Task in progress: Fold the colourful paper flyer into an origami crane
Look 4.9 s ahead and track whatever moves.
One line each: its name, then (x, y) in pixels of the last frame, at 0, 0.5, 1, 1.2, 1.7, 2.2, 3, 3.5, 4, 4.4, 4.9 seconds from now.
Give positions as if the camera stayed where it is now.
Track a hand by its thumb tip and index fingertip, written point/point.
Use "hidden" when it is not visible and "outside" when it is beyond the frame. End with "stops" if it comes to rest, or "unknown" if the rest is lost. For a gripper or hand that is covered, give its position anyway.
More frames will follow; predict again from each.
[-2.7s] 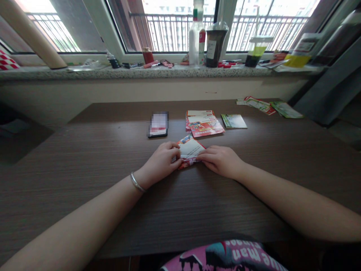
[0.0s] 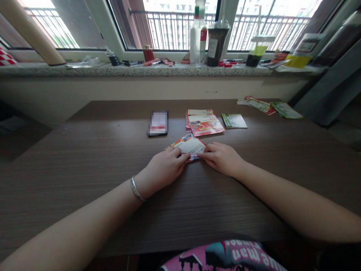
left hand: (187, 163)/(192, 156) (181, 162)/(190, 154) (181, 162)/(189, 155) (181, 162)/(189, 155) (180, 162)/(189, 155) (187, 168)/(191, 156) (189, 169)/(193, 155) (189, 170)/(195, 157) (189, 171)/(197, 157) (187, 169)/(197, 157) (177, 168)/(189, 159)
right hand: (203, 159)/(197, 157) (206, 156)/(201, 156) (207, 157)/(205, 157) (208, 157)/(206, 158) (209, 158)/(208, 158) (211, 157)/(209, 158) (211, 155)/(207, 155) (203, 163)/(200, 160) stops

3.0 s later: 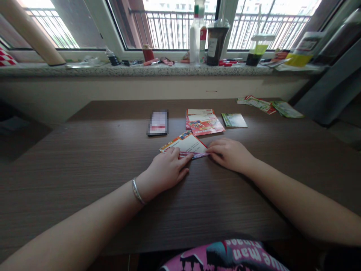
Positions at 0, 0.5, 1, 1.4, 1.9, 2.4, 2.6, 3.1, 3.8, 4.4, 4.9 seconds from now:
left hand: (188, 168)/(192, 154) (188, 169)/(194, 156) (188, 170)/(196, 156) (187, 168)/(197, 155) (176, 167)/(188, 158) (170, 165)/(183, 161) (168, 164)/(178, 164) (164, 162)/(170, 164) (185, 165)/(197, 160) (180, 162)/(190, 162) (171, 161)/(181, 167)
right hand: (211, 154)/(207, 154) (202, 162)/(199, 159) (202, 163)/(198, 159) (202, 162)/(201, 160) (202, 161)/(200, 159) (202, 162)/(199, 160) (202, 162)/(199, 159) (203, 162)/(201, 161) (203, 163)/(197, 161) (210, 161)/(200, 160) (220, 155)/(212, 161)

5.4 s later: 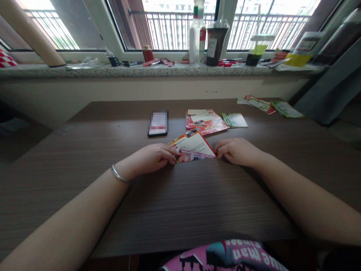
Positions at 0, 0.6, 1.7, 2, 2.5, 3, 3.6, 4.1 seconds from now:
colourful folded paper flyer: (191, 148) (192, 150) (193, 157) (194, 157) (196, 152) (196, 150) (205, 149) (207, 148)
left hand: (168, 159)/(173, 167) (183, 162)/(185, 160) (185, 173)/(189, 160) (183, 163)/(193, 154) (185, 167)/(190, 154) (185, 166)/(188, 160) (185, 167)/(193, 159) (185, 167)/(195, 154)
right hand: (224, 153)/(219, 160) (220, 148)/(209, 147) (209, 168)/(200, 159) (210, 170)/(199, 160) (210, 173)/(199, 161) (208, 166)/(202, 165) (211, 156)/(210, 159) (213, 150)/(212, 150)

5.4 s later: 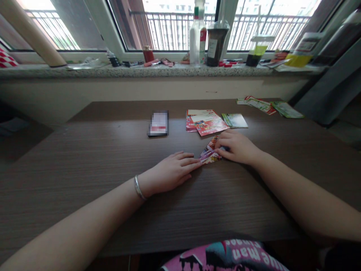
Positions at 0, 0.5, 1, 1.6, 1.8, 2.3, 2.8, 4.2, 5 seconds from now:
colourful folded paper flyer: (211, 152) (209, 150) (206, 155) stops
left hand: (190, 175)/(205, 164) (190, 175)/(204, 163) (190, 175)/(200, 164) (190, 172)/(200, 160) (192, 171)/(200, 160) (195, 173)/(203, 161) (195, 173)/(202, 161) (190, 169)/(198, 162) (188, 166)/(196, 162)
right hand: (216, 151)/(215, 151) (209, 159)/(209, 159) (206, 158)/(212, 159) (206, 156)/(212, 156) (207, 155)/(212, 155) (206, 153)/(210, 153) stops

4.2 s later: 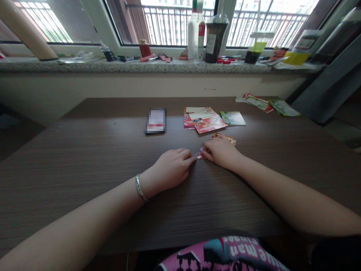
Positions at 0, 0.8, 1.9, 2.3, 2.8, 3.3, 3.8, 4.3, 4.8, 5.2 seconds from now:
colourful folded paper flyer: (202, 153) (203, 153) (200, 144) stops
left hand: (188, 167)/(196, 160) (186, 164)/(194, 160) (186, 168)/(196, 162) (185, 168)/(196, 163) (185, 169)/(196, 165) (186, 169)/(196, 167) (185, 169)/(196, 167) (183, 169)/(195, 169) stops
right hand: (202, 151)/(207, 153) (202, 153)/(207, 153) (202, 160)/(196, 159) (202, 162)/(195, 161) (205, 163)/(197, 162) (209, 160)/(198, 161) (214, 151)/(206, 153) (219, 146)/(210, 150) (222, 143)/(214, 147) (222, 142)/(214, 146)

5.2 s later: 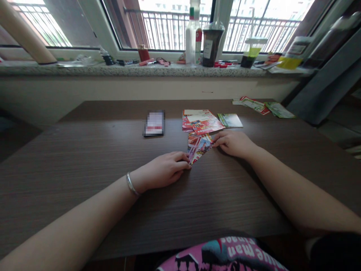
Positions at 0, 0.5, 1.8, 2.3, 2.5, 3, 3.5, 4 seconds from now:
colourful folded paper flyer: (198, 146) (199, 145) (193, 153) (192, 151) (193, 150) (192, 150) (193, 148) (194, 145)
left hand: (182, 171)/(192, 171) (182, 171)/(192, 169) (185, 160)/(184, 161) (176, 155)/(175, 157) (176, 156)/(175, 156) (188, 158)/(184, 160) (185, 157)/(182, 160) (181, 157)/(178, 160)
right hand: (219, 143)/(212, 147) (221, 141)/(218, 143) (196, 159)/(196, 161) (202, 153)/(201, 155) (203, 153)/(202, 154) (200, 153)/(197, 155) (204, 151)/(201, 151) (211, 144)/(209, 144)

